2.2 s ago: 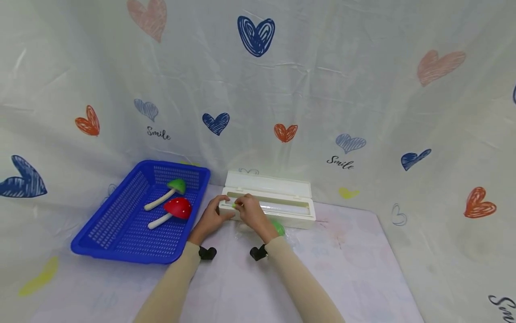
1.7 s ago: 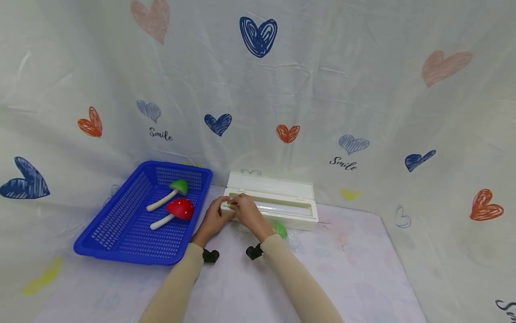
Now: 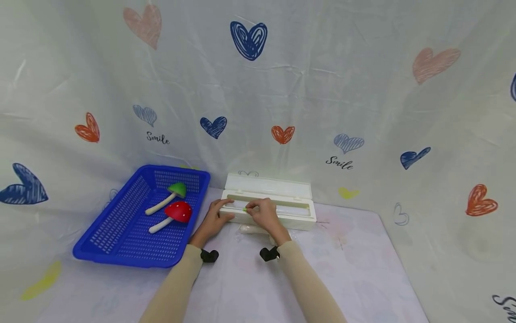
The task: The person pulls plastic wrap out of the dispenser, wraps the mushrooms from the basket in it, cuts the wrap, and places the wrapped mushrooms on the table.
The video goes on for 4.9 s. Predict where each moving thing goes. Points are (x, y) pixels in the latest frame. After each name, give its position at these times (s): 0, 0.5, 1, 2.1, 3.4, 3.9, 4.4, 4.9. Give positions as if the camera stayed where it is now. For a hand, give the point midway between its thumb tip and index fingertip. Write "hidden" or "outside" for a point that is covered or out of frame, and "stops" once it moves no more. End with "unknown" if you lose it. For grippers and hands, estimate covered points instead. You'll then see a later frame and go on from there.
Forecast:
green-capped toy mushroom in plastic wrap: (256, 230) (256, 230) (256, 230) (256, 230) (256, 230) (256, 230) (256, 230) (273, 234)
small green cutter slider: (246, 209) (250, 210) (254, 211) (270, 212) (297, 215) (313, 217) stops
left hand: (229, 209) (229, 209) (229, 209) (229, 209) (228, 209) (229, 209) (227, 205) (241, 224)
right hand: (242, 210) (246, 212) (251, 213) (268, 214) (298, 217) (314, 219) (306, 218) (281, 235)

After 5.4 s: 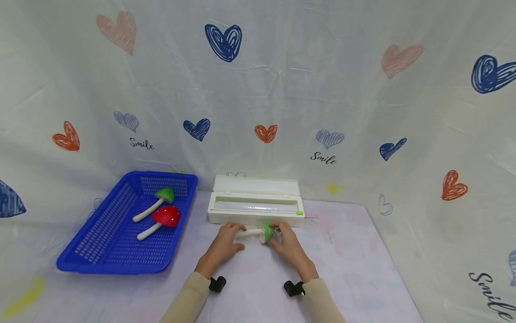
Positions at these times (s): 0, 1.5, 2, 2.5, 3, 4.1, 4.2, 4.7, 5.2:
green-capped toy mushroom in plastic wrap: (258, 232) (255, 246) (260, 246) (278, 242) (304, 238) (334, 227) stops
left hand: (241, 242) (233, 258) (237, 254) (253, 252) (278, 253) (321, 251) (322, 252) (304, 244) (268, 214)
right hand: (267, 237) (269, 242) (277, 242) (293, 236) (318, 236) (354, 223) (355, 224) (351, 222) (323, 204)

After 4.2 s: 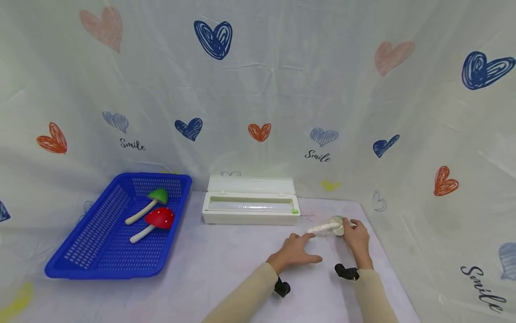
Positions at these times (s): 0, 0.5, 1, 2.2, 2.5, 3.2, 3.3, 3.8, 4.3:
left hand: (318, 250) (300, 242) (263, 213) (234, 209) (231, 208) (231, 206) (231, 207) (230, 213) (228, 208)
right hand: (350, 221) (346, 219) (317, 201) (273, 213) (273, 211) stops

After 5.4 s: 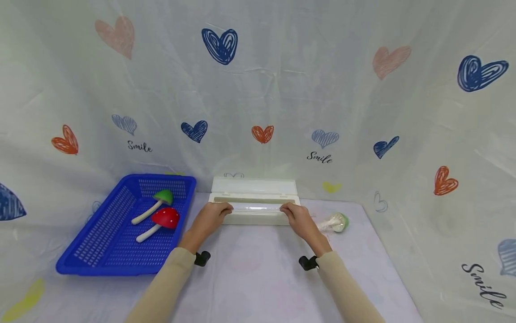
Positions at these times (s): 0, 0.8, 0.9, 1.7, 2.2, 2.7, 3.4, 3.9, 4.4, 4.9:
clear plastic wrap sheet: (256, 209) (257, 208) (257, 208) (258, 211) (258, 213) (258, 214) (256, 220) (255, 236) (253, 245) (252, 247)
left hand: (229, 212) (228, 211) (228, 212) (227, 219) (225, 223) (224, 222) (221, 230) (221, 258) (218, 282) (216, 279)
right hand: (279, 211) (283, 209) (282, 210) (285, 215) (286, 219) (287, 222) (289, 229) (286, 251) (280, 276) (283, 263)

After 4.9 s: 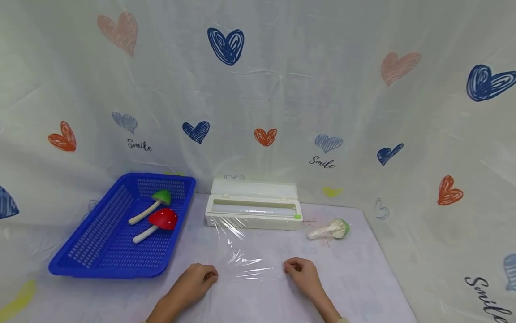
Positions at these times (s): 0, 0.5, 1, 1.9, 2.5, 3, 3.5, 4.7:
green-capped toy mushroom: (153, 205) (153, 205) (153, 205) (153, 205) (155, 204) hidden hidden (238, 223)
left hand: (213, 284) (202, 287) (208, 280) (151, 185) (137, 211) unknown
right hand: (282, 269) (280, 278) stops

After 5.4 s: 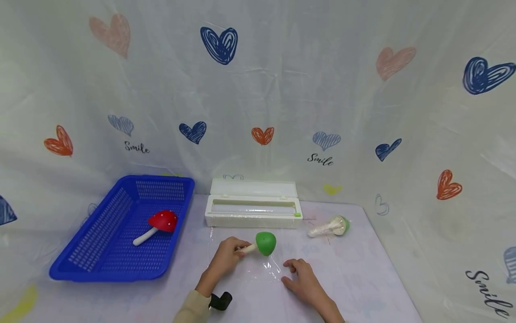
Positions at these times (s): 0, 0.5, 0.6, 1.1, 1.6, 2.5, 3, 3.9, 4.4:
clear plastic wrap sheet: (252, 258) (253, 258) (253, 258) (252, 252) (249, 245) (248, 246) (247, 245) (240, 252) (241, 251)
left hand: (244, 253) (246, 256) (247, 255) (248, 256) (247, 258) (248, 259) (246, 260) (222, 280) (215, 272)
right hand: (280, 277) (290, 278) (291, 276) (290, 265) (274, 242) (264, 242) stops

